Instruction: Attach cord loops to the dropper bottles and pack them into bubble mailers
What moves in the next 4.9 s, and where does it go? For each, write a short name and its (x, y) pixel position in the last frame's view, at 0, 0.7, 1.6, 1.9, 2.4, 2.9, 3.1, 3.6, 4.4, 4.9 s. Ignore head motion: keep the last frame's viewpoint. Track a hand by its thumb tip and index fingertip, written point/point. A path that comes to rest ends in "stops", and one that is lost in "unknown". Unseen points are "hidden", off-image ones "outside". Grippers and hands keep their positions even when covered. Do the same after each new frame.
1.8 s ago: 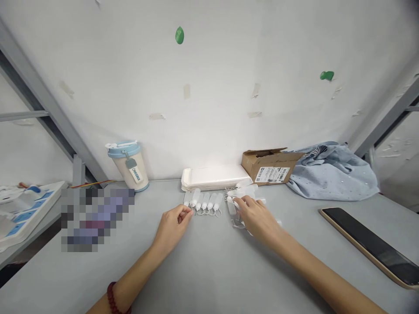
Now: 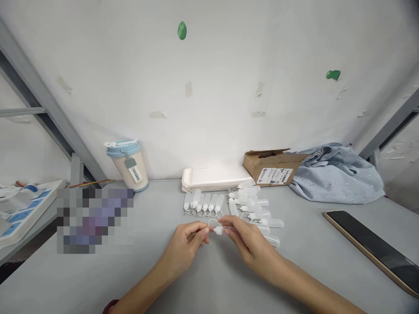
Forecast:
small translucent dropper bottle: (222, 229) (224, 227) (196, 196) (190, 196) stops
small translucent dropper bottle: (233, 208) (233, 208) (233, 208) (233, 208) (234, 206) (236, 202) (231, 210) (226, 217) (225, 226) (223, 236)
left hand: (210, 227)/(212, 241) (214, 236)/(216, 232) (187, 211)/(187, 219) (184, 207)/(184, 215) (182, 208)/(187, 206) (197, 220)/(203, 215) (206, 225)/(208, 216) (205, 225)/(212, 228) (207, 231)/(215, 234) (208, 241)/(208, 256)
right hand: (228, 229)/(219, 224) (230, 223)/(226, 228) (236, 214)/(234, 199) (233, 218)/(231, 206) (229, 220)/(230, 214) (239, 206)/(236, 203) (235, 211)/(233, 207) (231, 219)/(226, 215) (229, 228)/(223, 224) (226, 237)/(219, 236)

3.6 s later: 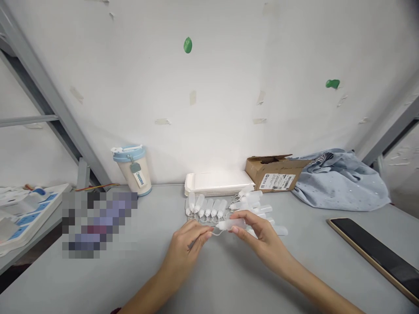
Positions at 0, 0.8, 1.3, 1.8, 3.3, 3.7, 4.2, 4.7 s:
small translucent dropper bottle: (230, 224) (228, 233) (227, 243) (232, 226) (227, 233) (215, 213) (203, 203) (206, 201)
left hand: (209, 231)/(215, 235) (210, 237)/(218, 240) (211, 248)/(211, 263) (210, 235)/(214, 231) (208, 239)/(213, 245) (202, 226)/(203, 233) (198, 213)/(197, 223) (218, 235)/(220, 238)
right hand: (234, 226)/(229, 221) (232, 235)/(227, 231) (229, 244)/(222, 243) (234, 226)/(228, 228) (231, 232)/(224, 230) (233, 225)/(229, 212) (242, 214)/(236, 207) (249, 215)/(235, 209)

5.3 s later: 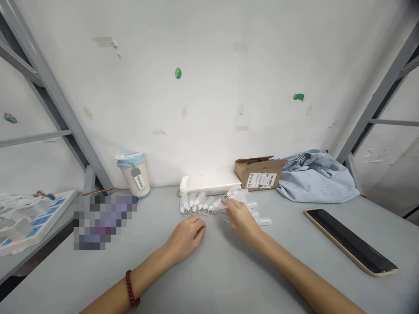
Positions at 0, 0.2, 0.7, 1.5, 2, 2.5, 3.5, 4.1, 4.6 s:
small translucent dropper bottle: (224, 205) (225, 205) (226, 198) (215, 194) (217, 209) (213, 217) (211, 224) (209, 232) (210, 227)
left hand: (202, 228)/(205, 234) (183, 213)/(184, 211) (184, 212)/(183, 199) (186, 215)/(186, 201) (190, 221)/(194, 207) (191, 222)/(197, 221) (194, 227)/(196, 219) (192, 228)/(197, 226) (193, 227)/(197, 234)
right hand: (228, 209)/(220, 203) (228, 206)/(221, 200) (227, 196)/(224, 198) (216, 192)/(213, 194) (219, 205)/(216, 206) (218, 214)/(214, 213) (216, 220)/(211, 219) (211, 232)/(206, 233) (215, 226)/(208, 221)

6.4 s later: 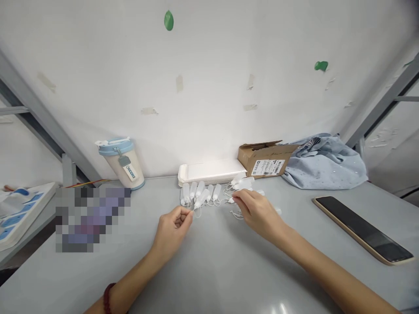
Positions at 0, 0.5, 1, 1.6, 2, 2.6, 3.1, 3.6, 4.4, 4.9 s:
small translucent dropper bottle: (202, 198) (206, 190) stops
small translucent dropper bottle: hidden hidden hidden (240, 184) (226, 194) (224, 202) (222, 205) (223, 205) (220, 212) (220, 212)
left hand: (194, 213)/(192, 222) (201, 198)/(198, 208) (206, 219)/(201, 231) (206, 217)/(200, 230) (205, 208)/(205, 201) (206, 213)/(210, 220) (207, 214)/(211, 220) (207, 214)/(211, 224) (208, 219)/(211, 233) (209, 219)/(212, 231)
right hand: (238, 198)/(233, 201) (252, 190)/(237, 181) (249, 188)/(233, 179) (242, 183)/(232, 182) (237, 195)/(231, 189) (233, 201)/(226, 196) (231, 203)/(225, 200) (231, 202)/(226, 200) (231, 209)/(221, 208) (230, 210)/(221, 209)

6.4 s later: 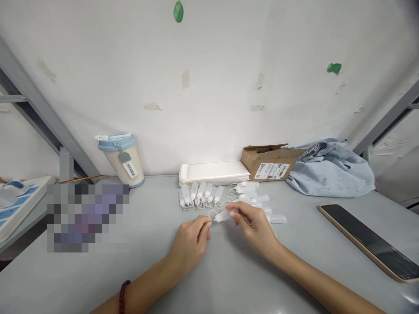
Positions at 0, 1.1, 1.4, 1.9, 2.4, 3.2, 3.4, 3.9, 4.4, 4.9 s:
small translucent dropper bottle: (224, 215) (218, 201) (217, 191) stops
small translucent dropper bottle: hidden hidden hidden (244, 190) (244, 190) (245, 186) (241, 186) (229, 202) stops
left hand: (208, 224)/(212, 232) (207, 211)/(207, 219) (211, 202)/(209, 210) (209, 223)/(207, 232) (209, 223)/(207, 232) (209, 222)/(209, 231) (208, 213)/(209, 215) (210, 212)/(212, 214) (212, 208)/(216, 213) (211, 208)/(215, 209)
right hand: (233, 211)/(225, 210) (247, 190)/(243, 181) (253, 187)/(247, 182) (251, 189)/(246, 181) (251, 190)/(246, 184) (251, 187)/(247, 186) (250, 188)/(246, 186) (240, 203)/(234, 201) stops

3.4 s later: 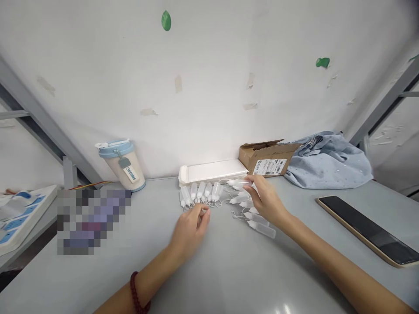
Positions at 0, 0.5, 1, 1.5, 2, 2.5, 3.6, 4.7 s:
small translucent dropper bottle: (238, 183) (226, 199) (226, 201) (225, 201) (225, 203) (225, 206) (227, 204) (198, 188)
left hand: (208, 212)/(209, 214) (209, 210)/(212, 212) (211, 206)/(215, 211) (209, 206)/(215, 207) (210, 208)/(215, 209) (211, 212)/(216, 214) (215, 215)/(217, 218) (195, 202)/(197, 210)
right hand: (247, 185)/(243, 183) (237, 199)/(232, 198) (236, 199)/(231, 199) (236, 199)/(231, 200) (235, 199)/(231, 203) (233, 202)/(230, 207) (234, 199)/(229, 200) (254, 183)/(247, 177)

